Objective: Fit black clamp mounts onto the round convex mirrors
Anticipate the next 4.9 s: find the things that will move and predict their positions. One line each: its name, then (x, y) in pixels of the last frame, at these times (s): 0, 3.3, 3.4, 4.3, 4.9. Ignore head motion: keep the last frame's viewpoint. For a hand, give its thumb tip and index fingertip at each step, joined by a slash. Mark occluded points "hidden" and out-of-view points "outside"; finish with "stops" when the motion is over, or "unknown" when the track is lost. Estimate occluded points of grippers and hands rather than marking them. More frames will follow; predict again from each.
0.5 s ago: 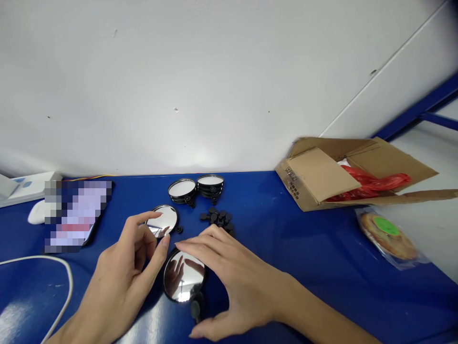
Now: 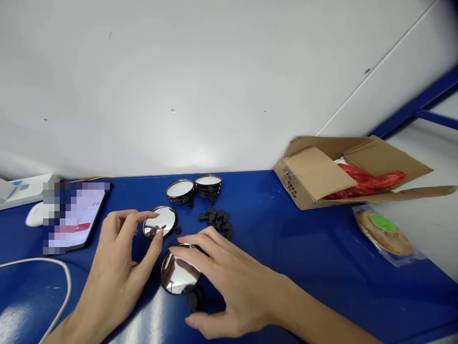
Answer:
round convex mirror with black mount: (181, 270) (173, 281) stops
round convex mirror: (160, 222) (153, 227) (152, 225) (148, 248) (152, 250)
left hand: (163, 233)/(157, 218) (167, 230)/(149, 196) (165, 229)/(151, 199) (175, 243)/(171, 232) (181, 242)/(173, 233)

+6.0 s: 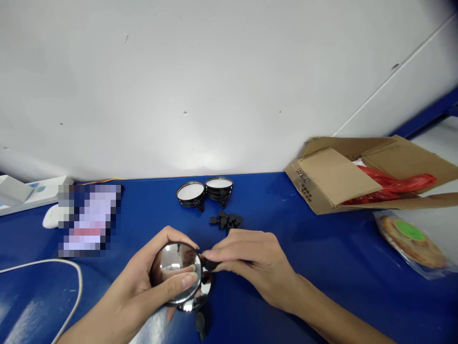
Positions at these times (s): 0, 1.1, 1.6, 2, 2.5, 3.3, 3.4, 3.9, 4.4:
round convex mirror: (177, 272) (179, 273) (189, 266) (189, 291) (191, 282) (190, 281) (190, 281) (189, 279) (185, 273)
black clamp mount: (210, 262) (215, 264) (216, 282) (212, 320) (204, 320) (203, 322) (203, 322) (200, 321) (194, 309)
left hand: (199, 268)/(195, 257) (198, 271)/(195, 256) (177, 235)/(175, 227) (184, 242)/(181, 241) (186, 244)/(184, 235) (187, 244)/(182, 226) (187, 244)/(182, 226) (187, 242)/(181, 225) (186, 240)/(182, 228)
right hand: (215, 266)/(203, 258) (211, 271)/(204, 261) (213, 276)/(216, 279) (212, 300)/(219, 329) (206, 300)/(213, 324) (189, 320)/(215, 317) (187, 325)/(216, 317) (199, 310)/(210, 318) (174, 337)/(208, 311)

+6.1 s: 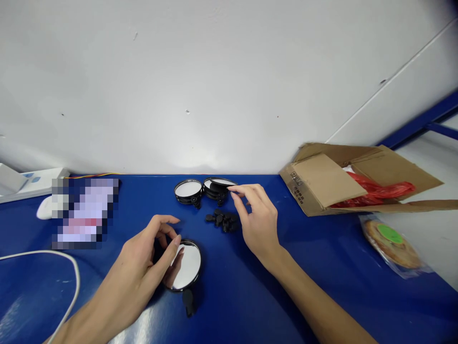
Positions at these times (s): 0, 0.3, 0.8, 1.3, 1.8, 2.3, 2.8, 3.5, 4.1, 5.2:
round convex mirror: (223, 183) (223, 184) (179, 228) (159, 228) (167, 240) (174, 255) (172, 250) (155, 233) (167, 236) (205, 221)
black clamp mount: hidden hidden hidden hidden (209, 238) (212, 249) (210, 243) (186, 227) (200, 233) (224, 243)
black clamp mount: hidden hidden hidden hidden hidden hidden hidden (221, 222) (237, 228) hidden
left hand: (183, 236)/(179, 228) (182, 235)/(179, 226) (166, 222)/(174, 202) (174, 222)/(170, 216) (187, 239)/(184, 232) (185, 259)/(187, 268) (187, 252)/(187, 246) (181, 234)/(166, 218) (182, 238)/(178, 206) (200, 305)/(185, 212)
right hand: (237, 193)/(228, 189) (232, 194)/(228, 193) (213, 243)/(199, 241) (211, 223)/(208, 216) (199, 247)/(212, 241) (201, 257)/(214, 255) (202, 253)/(206, 239) (221, 227)/(218, 218) (235, 216)/(232, 222) (225, 244)/(216, 233)

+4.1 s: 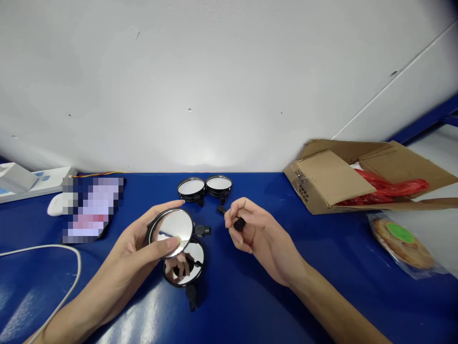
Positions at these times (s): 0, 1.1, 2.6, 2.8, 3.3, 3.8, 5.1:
round convex mirror: (184, 263) (184, 261) (173, 256) stops
round convex mirror: (171, 232) (208, 218) (206, 239) (206, 239) (206, 239) (207, 245) (209, 247)
black clamp mount: (191, 294) (192, 292) (178, 285) (179, 288) (178, 287) (177, 289) (179, 293)
black clamp mount: (203, 230) (226, 240) (203, 267) (202, 268) (202, 267) (205, 277) (209, 281)
left hand: (185, 234)/(182, 204) (204, 300)/(188, 209) (195, 288)/(187, 214) (196, 290)/(186, 214) (193, 285)/(187, 216) (189, 286)/(186, 220) (191, 263)/(183, 216)
right hand: (238, 213)/(235, 219) (228, 241)/(219, 230) (211, 270)/(210, 267) (212, 270)/(211, 269) (202, 286)/(208, 263) (210, 292)/(213, 268) (196, 303)/(209, 225)

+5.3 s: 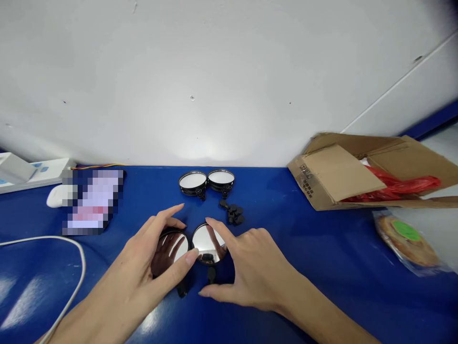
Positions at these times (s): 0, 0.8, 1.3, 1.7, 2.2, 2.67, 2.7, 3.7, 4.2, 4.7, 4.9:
round convex mirror: (221, 178) (221, 178) (221, 178) (221, 178) (225, 172) (174, 233) (173, 232) (169, 229) (165, 243) (167, 254) (166, 260)
black clamp mount: hidden hidden hidden hidden hidden hidden hidden (224, 224) (222, 237) (217, 242) (216, 247)
left hand: (187, 248)/(183, 210) (187, 238)/(186, 218) (186, 237)/(185, 219) (185, 234)/(184, 217) (178, 227)/(177, 211) (193, 232)/(182, 204) (194, 235)/(182, 206) (192, 229)/(181, 230) (192, 243)/(184, 242) (187, 250)/(184, 249) (191, 257)/(186, 256)
right hand: (200, 294)/(209, 219) (201, 291)/(208, 220) (202, 254)/(212, 216) (225, 190)/(237, 193) (235, 179)/(238, 183) (198, 247)/(203, 234) (198, 248)/(203, 234) (214, 230)/(218, 221) (207, 247)/(218, 237) (203, 255)/(215, 241) (201, 261)/(215, 248)

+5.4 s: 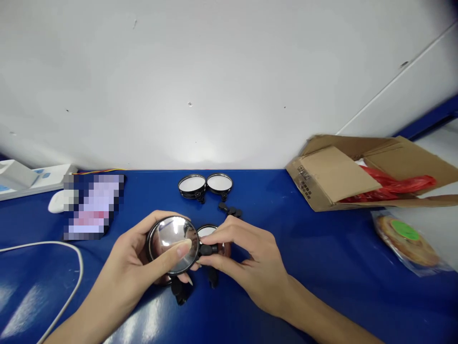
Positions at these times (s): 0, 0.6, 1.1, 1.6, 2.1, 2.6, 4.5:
round convex mirror: (173, 246) (181, 239) (184, 246) (186, 277) (188, 232) (197, 245) (209, 244)
black clamp mount: (209, 249) (214, 242) (218, 251) (225, 310) (204, 268) (206, 287) (212, 275)
left hand: (197, 244)/(188, 226) (199, 257)/(186, 210) (198, 265)/(174, 194) (184, 325)/(173, 200) (198, 249)/(189, 201) (198, 258)/(190, 203) unknown
right hand: (198, 259)/(201, 249) (207, 248)/(210, 240) (215, 260)/(215, 240) outside/(200, 240) (195, 301)/(202, 205) (200, 316)/(194, 215) (236, 200)/(228, 196)

